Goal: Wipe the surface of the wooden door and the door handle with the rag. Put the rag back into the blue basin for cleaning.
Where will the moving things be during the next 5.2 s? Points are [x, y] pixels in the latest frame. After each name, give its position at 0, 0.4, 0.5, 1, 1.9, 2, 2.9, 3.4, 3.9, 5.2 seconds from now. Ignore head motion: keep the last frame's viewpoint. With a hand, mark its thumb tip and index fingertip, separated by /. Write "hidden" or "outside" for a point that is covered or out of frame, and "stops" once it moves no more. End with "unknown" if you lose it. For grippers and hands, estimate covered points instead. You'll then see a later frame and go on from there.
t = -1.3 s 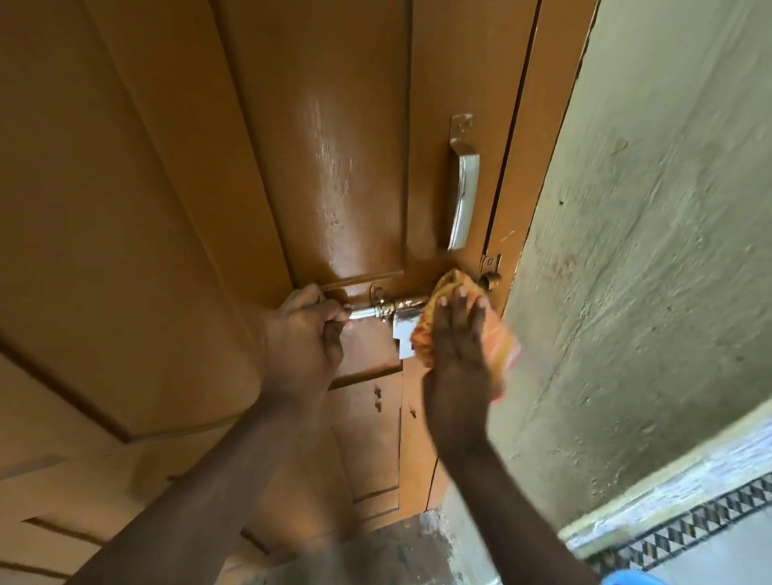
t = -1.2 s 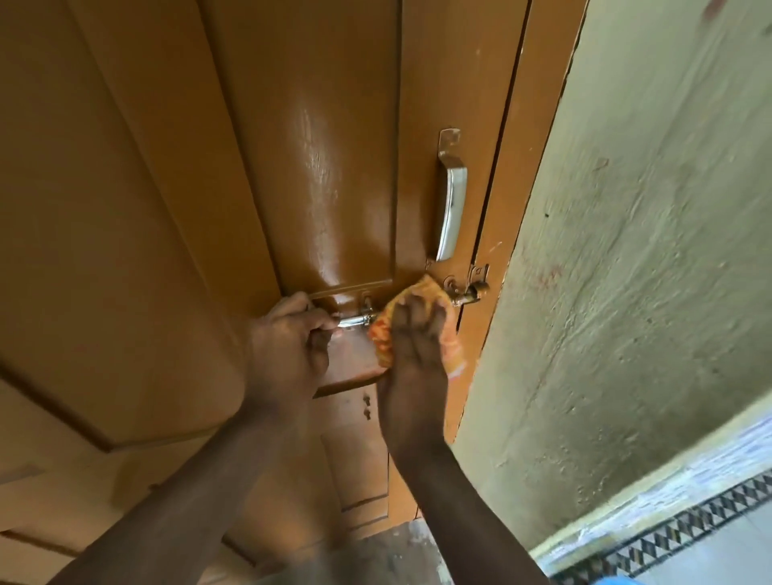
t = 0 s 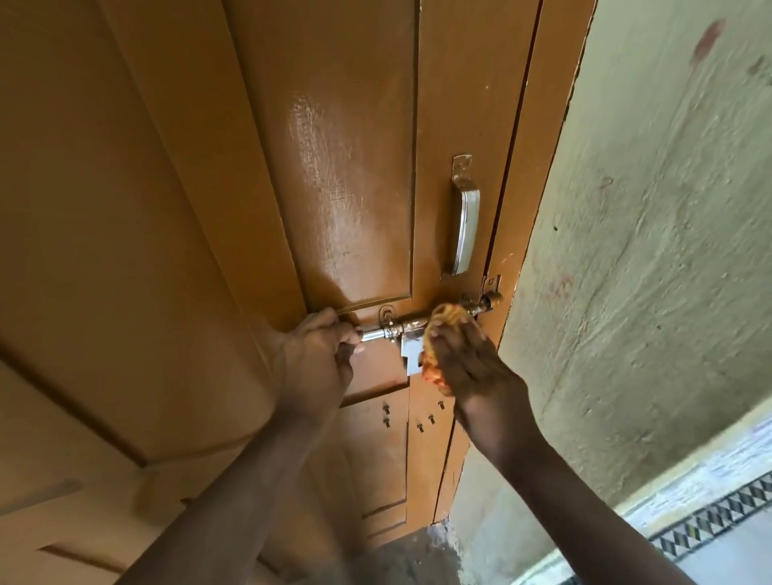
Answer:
orange patterned rag: [446, 346] [449, 346] [484, 336] [472, 327] [425, 378] [424, 390] [418, 391] [446, 456] [423, 566] outside
left hand: [352, 348]/[358, 344] [348, 350]/[358, 349] [347, 354]/[357, 352] [343, 353]/[356, 352] [351, 343]/[354, 341] [350, 342]/[353, 343] [344, 349]/[352, 353] [337, 351]/[353, 332] [369, 497]/[415, 554] outside
right hand: [453, 403]/[441, 336] [443, 391]/[429, 330] [487, 382]/[497, 323] [467, 345]/[500, 315] [395, 406]/[413, 355] [398, 415]/[411, 365] [408, 426]/[412, 371] [465, 447]/[449, 398] outside/[414, 517] outside

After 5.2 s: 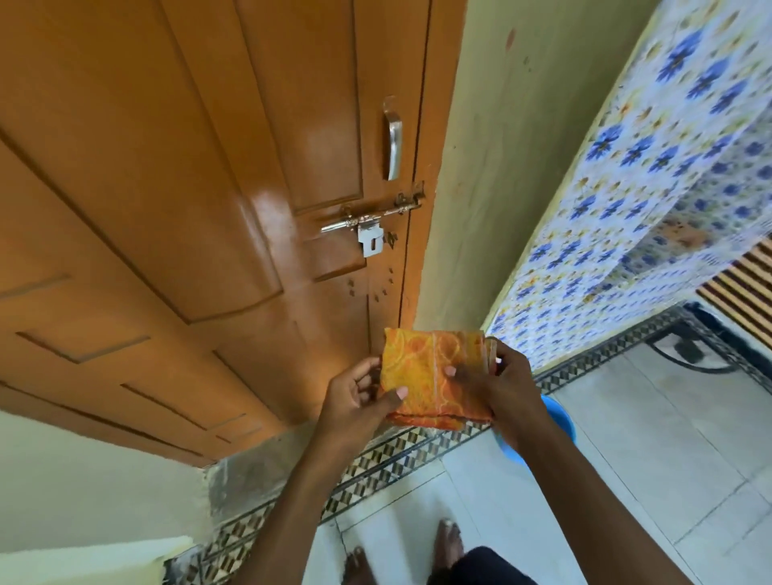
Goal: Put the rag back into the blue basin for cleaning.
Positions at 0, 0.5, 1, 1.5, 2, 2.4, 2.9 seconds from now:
orange patterned rag: [437, 376] [582, 366] [651, 361] [650, 360] [577, 404] [533, 425] [521, 435]
left hand: [403, 389]/[396, 366] [559, 365]/[570, 343] [624, 356]/[598, 342] [627, 363]/[622, 347] [565, 413]/[560, 403] [529, 429]/[526, 426] [518, 438]/[507, 436]
right hand: [443, 371]/[457, 347] [593, 376]/[587, 346] [659, 356]/[650, 336] [657, 350]/[642, 339] [582, 399]/[574, 394] [537, 420]/[535, 423] [522, 426]/[518, 429]

